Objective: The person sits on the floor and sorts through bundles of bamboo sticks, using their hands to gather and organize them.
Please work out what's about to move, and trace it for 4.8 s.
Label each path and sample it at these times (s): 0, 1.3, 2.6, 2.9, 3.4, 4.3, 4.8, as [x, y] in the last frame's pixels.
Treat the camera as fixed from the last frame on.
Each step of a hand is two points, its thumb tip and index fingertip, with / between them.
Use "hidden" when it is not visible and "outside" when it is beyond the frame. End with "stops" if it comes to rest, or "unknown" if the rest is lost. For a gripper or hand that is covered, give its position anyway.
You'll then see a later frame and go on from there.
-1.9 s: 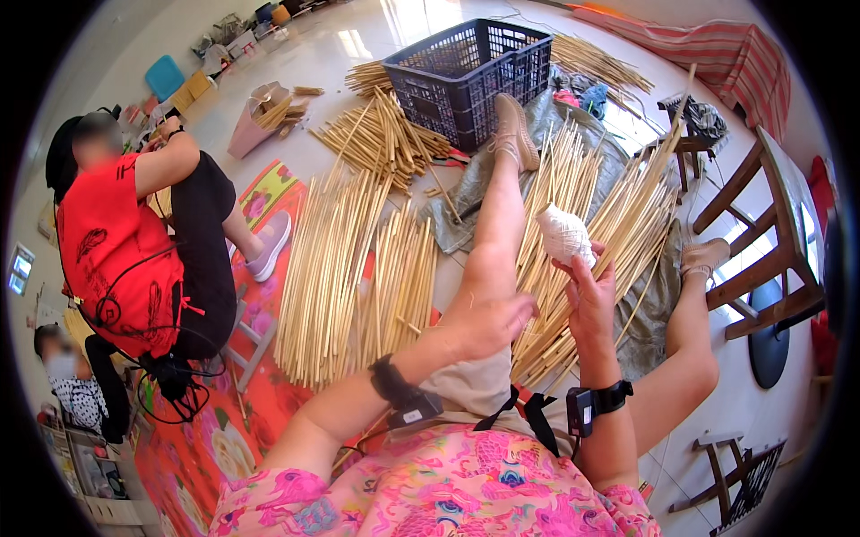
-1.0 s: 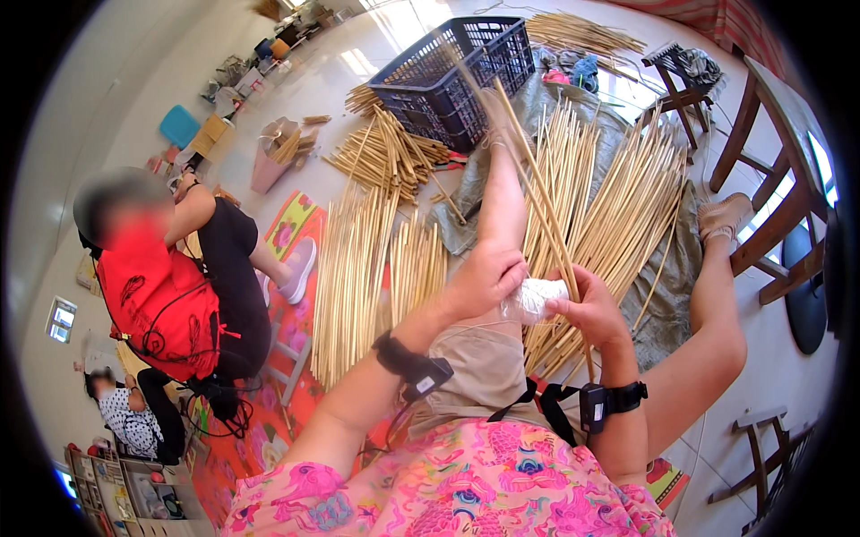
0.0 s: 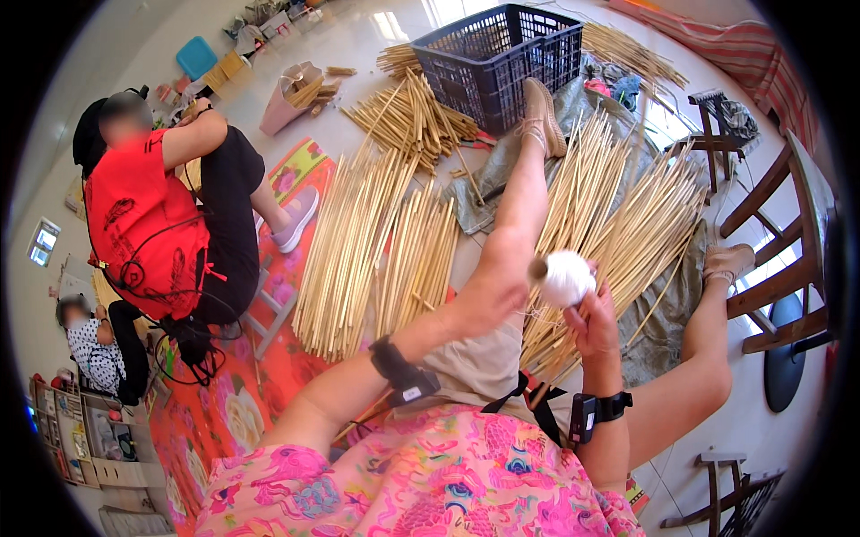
white string spool: [564, 277] [542, 322] [295, 337] [308, 410] hidden hidden hidden
few long bamboo sticks: [611, 235] [583, 220] [478, 239] [535, 232] [666, 244] [644, 182] [607, 207]
left hand: [523, 295]/[519, 302] [530, 269]/[525, 272] [302, 336]/[291, 328] [305, 386]/[285, 385] [404, 345]/[405, 325] [550, 337]/[560, 336] [543, 267]/[547, 286]
right hand: [583, 288]/[584, 269] [564, 320]/[564, 292] [520, 315]/[525, 306] [540, 305]/[543, 304] [644, 273]/[645, 268] [595, 286]/[601, 285] [564, 312]/[560, 309]

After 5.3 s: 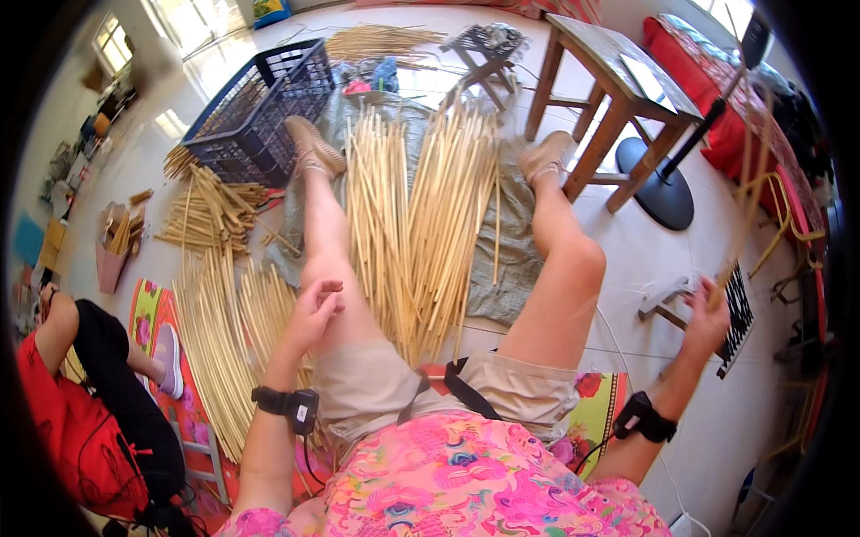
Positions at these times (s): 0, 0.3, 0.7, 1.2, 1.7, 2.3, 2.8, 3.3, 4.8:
few long bamboo sticks: [746, 222] [734, 234] [772, 224] [781, 194] [819, 357] [772, 390] [723, 299] [398, 174] [406, 221]
left hand: [333, 296]/[339, 286] [337, 297]/[342, 288] [348, 303]/[349, 291] [355, 303]/[355, 288] [352, 304]/[351, 289] [349, 308]/[349, 291] [345, 302]/[346, 286] [395, 263]/[419, 270] [400, 318]/[413, 323]
right hand: [696, 285]/[698, 275] [693, 316]/[697, 304] [715, 295]/[721, 275] [711, 287]/[688, 250] [812, 347]/[795, 284] unknown

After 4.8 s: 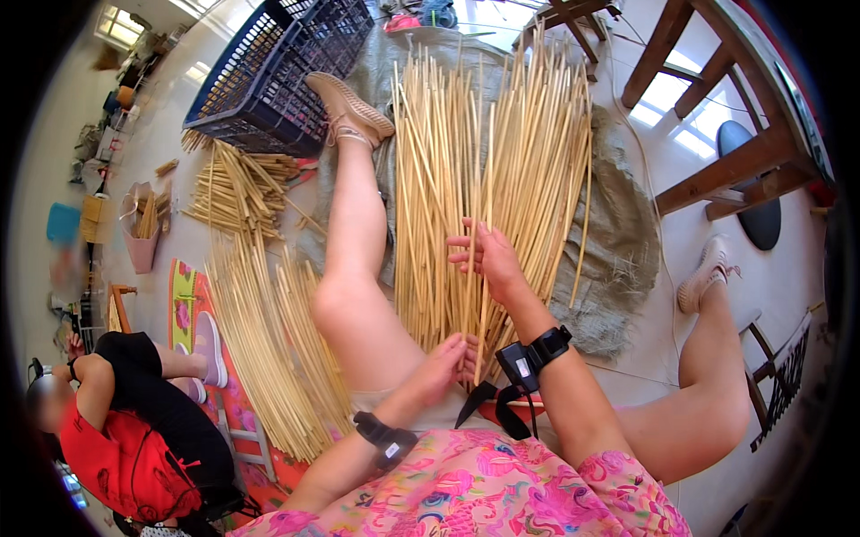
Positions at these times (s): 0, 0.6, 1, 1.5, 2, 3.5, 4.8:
few long bamboo sticks: [480, 215] [472, 217] [475, 209] [472, 205] [468, 206] [463, 198] [476, 190]
single bamboo stick: [587, 208] [587, 208] [587, 208] [587, 208] [616, 221] stops
left hand: [464, 340]/[479, 344] [439, 320]/[435, 303] [471, 321]/[480, 327] [457, 310]/[469, 314] [452, 307]/[463, 311] [454, 306]/[462, 303] [484, 323]/[493, 317]
right hand: [483, 222]/[467, 223] [488, 238]/[476, 246] [489, 228]/[476, 233] [552, 244]/[565, 242] [517, 250]/[535, 242] [552, 306]/[563, 310] [500, 291]/[500, 292]

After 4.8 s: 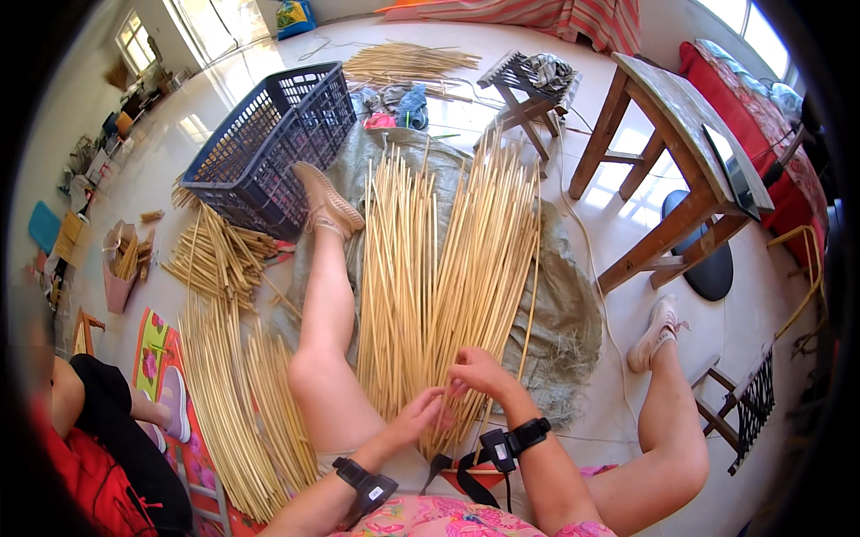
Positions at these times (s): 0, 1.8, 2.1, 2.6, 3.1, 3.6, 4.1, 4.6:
few long bamboo sticks: [433, 282] [428, 302] stops
single bamboo stick: [533, 289] [533, 289] [536, 312] [545, 324] hidden hidden hidden hidden
small bunch of darker bamboo sticks: hidden [552, 290] [558, 303] stops
single bamboo stick: hidden hidden hidden [512, 327] [536, 313] stops
single bamboo stick: hidden hidden hidden hidden [509, 332] [509, 332] [515, 323] [463, 309]
left hand: [438, 399]/[447, 394] [415, 388]/[423, 390] stops
right hand: [453, 370]/[454, 371] [529, 338]/[533, 328] [522, 344]/[525, 337] [500, 343]/[512, 335] [535, 338]/[540, 331] [544, 334]/[552, 322] [508, 338]/[512, 338] [428, 394]/[428, 398]

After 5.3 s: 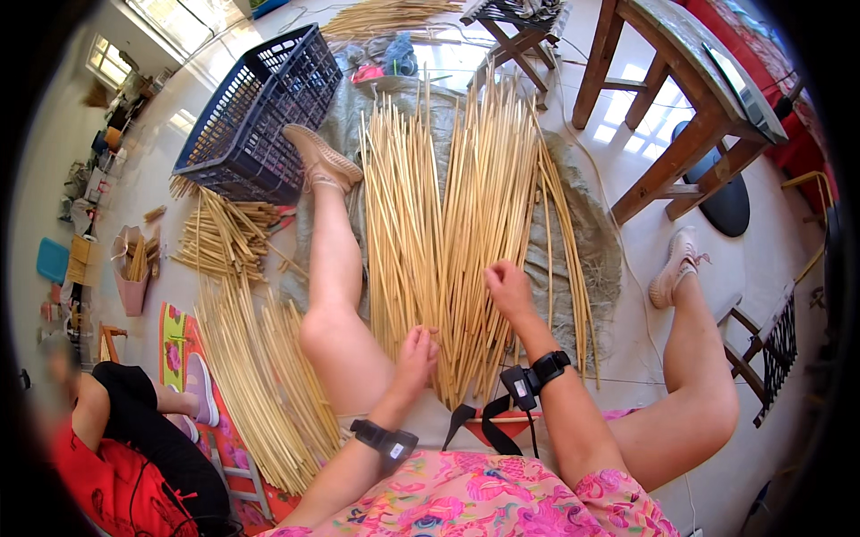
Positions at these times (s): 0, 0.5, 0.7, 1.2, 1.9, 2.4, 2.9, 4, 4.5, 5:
few long bamboo sticks: [435, 235] [435, 236] [436, 236] [436, 236] [436, 236] [433, 238] [439, 252] stops
single bamboo stick: hidden [529, 248] [537, 249] [546, 260] stops
right hand: [485, 272]/[488, 272] [518, 280]/[525, 264] [530, 279]/[542, 270] [549, 273]/[557, 270] [509, 281]/[516, 285] [487, 295]/[490, 299] [452, 325]/[458, 329] [448, 310]/[452, 317] stops

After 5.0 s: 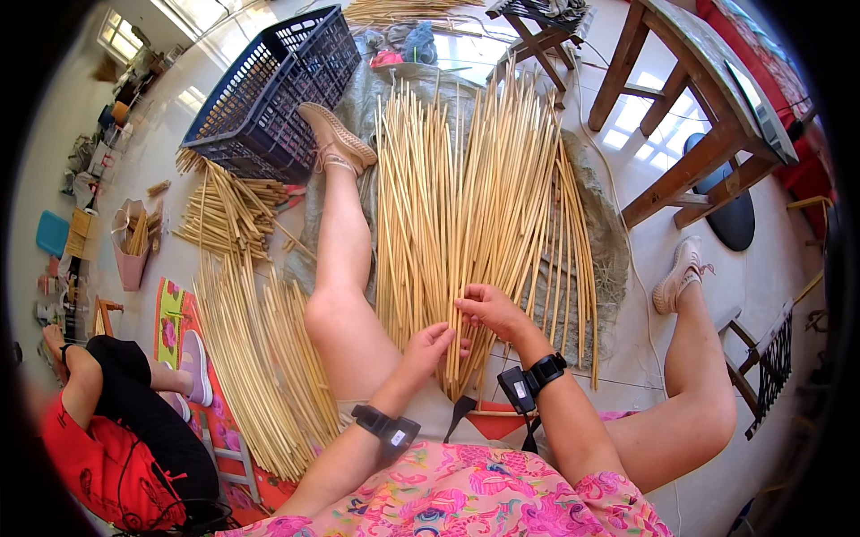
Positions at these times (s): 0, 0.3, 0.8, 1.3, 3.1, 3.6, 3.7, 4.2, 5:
small bunch of darker bamboo sticks: [580, 242] [580, 242] [580, 242] [580, 242] [579, 237] [581, 237] [581, 237] [563, 237] [562, 248]
left hand: [452, 329]/[462, 327] [441, 321]/[452, 318] stops
right hand: [456, 300]/[460, 306] [464, 287]/[467, 292] [488, 277]/[491, 284] [540, 272]/[547, 262] [565, 267]/[569, 268] [581, 274]/[590, 271] [583, 273]/[589, 272] [560, 268]/[564, 268] [444, 314]/[450, 312]

